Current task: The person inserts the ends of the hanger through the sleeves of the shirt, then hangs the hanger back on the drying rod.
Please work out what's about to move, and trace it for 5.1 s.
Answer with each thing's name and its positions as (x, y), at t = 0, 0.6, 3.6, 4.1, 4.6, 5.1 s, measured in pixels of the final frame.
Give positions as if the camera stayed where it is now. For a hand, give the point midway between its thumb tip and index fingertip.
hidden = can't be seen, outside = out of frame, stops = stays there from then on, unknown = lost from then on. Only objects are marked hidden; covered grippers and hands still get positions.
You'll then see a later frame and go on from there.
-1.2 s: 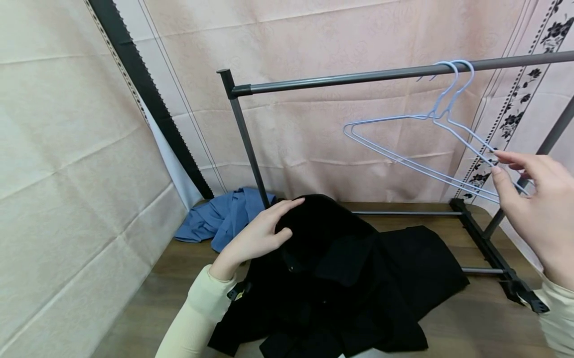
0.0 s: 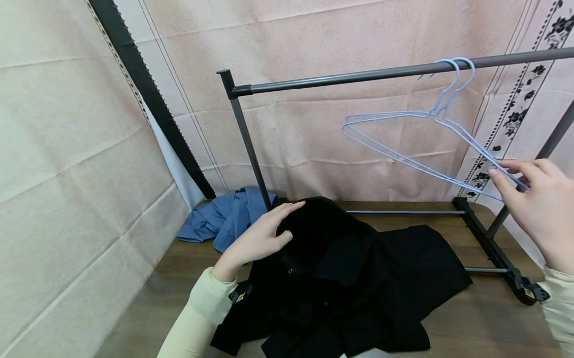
light blue wire hanger: (445, 117) (449, 114) hidden hidden (433, 178) (409, 184)
light blue wire hanger: (434, 114) (446, 113) (478, 112) stops

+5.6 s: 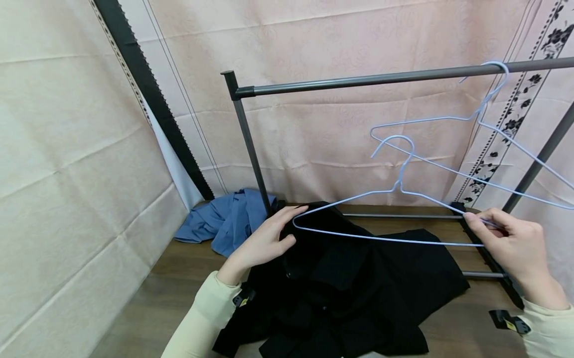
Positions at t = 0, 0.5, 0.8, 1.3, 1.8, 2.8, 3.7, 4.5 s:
light blue wire hanger: (398, 187) (389, 192) (374, 199) (357, 202) (345, 203) (357, 198) (358, 204) (337, 212)
left hand: (299, 221) (297, 220) (302, 220) (307, 217) (318, 213) (288, 191) (280, 205) (331, 209)
right hand: (470, 221) (463, 224) (446, 228) (422, 234) (407, 240) (407, 237) (410, 243) (389, 251)

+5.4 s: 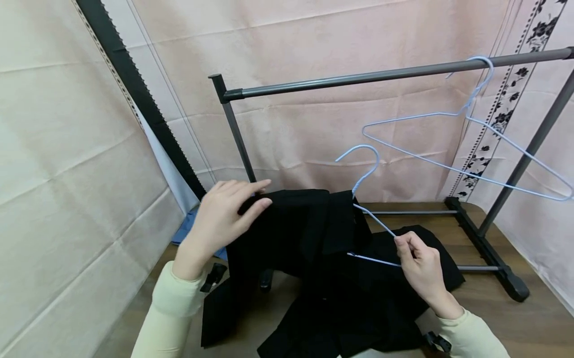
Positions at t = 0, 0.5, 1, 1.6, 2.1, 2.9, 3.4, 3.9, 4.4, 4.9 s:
light blue wire hanger: (353, 198) (354, 200) (346, 204) (328, 212) (314, 219) (304, 209) (303, 208) (302, 205) (294, 203) (282, 201)
left hand: (269, 193) (259, 212) (280, 202) (307, 215) (302, 230) (291, 223) (289, 221) (290, 219) (287, 215) (273, 213)
right hand: (394, 240) (396, 241) (392, 245) (384, 247) (375, 251) (381, 229) (376, 228) (349, 247) (353, 254) (367, 241)

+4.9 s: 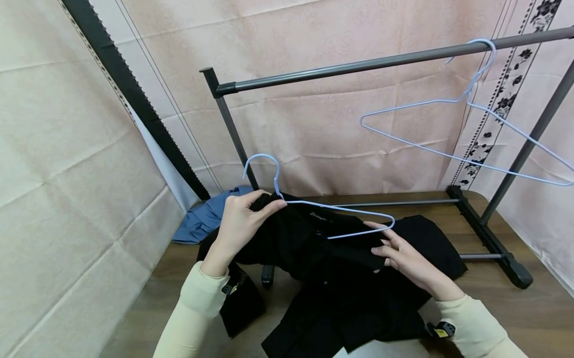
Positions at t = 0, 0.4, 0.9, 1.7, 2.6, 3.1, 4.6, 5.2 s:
light blue wire hanger: (280, 197) (279, 196) (294, 201) (282, 185) (285, 210) (290, 216) (325, 224) (341, 216)
left hand: (271, 210) (260, 212) (267, 221) (257, 216) (270, 225) (272, 226) (273, 221) (239, 223)
right hand: (368, 235) (382, 223) (409, 211) (385, 234) (375, 241) (383, 233) (385, 259) (398, 254)

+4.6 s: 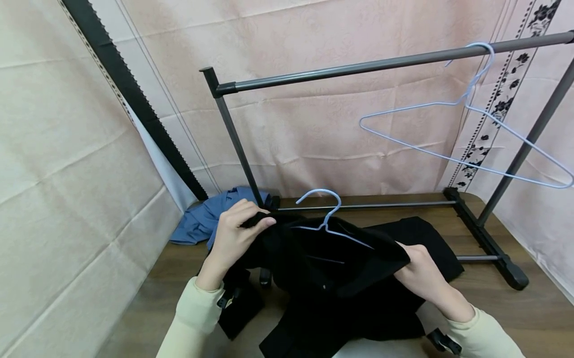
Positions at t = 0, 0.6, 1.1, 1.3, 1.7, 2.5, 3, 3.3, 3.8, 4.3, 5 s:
light blue wire hanger: (324, 225) (340, 217) (341, 220) (340, 221) (330, 225) (309, 212) (318, 213) (324, 216) (307, 209) (306, 218) (285, 196)
black collared shirt: (329, 283) (332, 280) (333, 282) (333, 282) (330, 285) (326, 281) (329, 281) (329, 282) (325, 280) (326, 279) (323, 271)
left hand: (272, 222) (238, 224) (242, 225) (245, 224) (253, 242) (219, 242) (226, 243) (230, 243) (213, 242) (208, 243) (198, 237)
right hand: (383, 260) (397, 255) (399, 253) (398, 254) (389, 252) (399, 243) (395, 239) (387, 237) (402, 222) (409, 212) (424, 215)

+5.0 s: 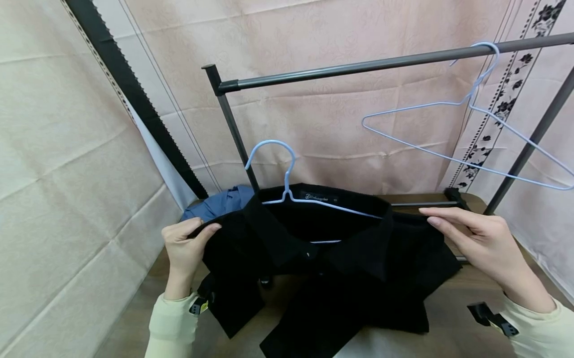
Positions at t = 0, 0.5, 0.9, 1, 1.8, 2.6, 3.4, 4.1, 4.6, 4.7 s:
light blue wire hanger: (287, 195) (286, 193) (283, 187) (298, 194) (309, 204) (316, 209) (327, 204) (359, 143) (378, 118) (379, 109)
black collared shirt: (326, 271) (325, 269) (328, 267) (329, 270) (329, 274) (332, 275) (336, 273) (353, 239) (364, 221) (364, 216)
left hand: (199, 236) (200, 236) (205, 235) (211, 236) (215, 240) (221, 239) (226, 237) (272, 237) (298, 227) (303, 224)
right hand: (427, 216) (418, 218) (415, 217) (408, 224) (403, 226) (411, 249) (423, 245) (446, 202) (462, 187) (465, 183)

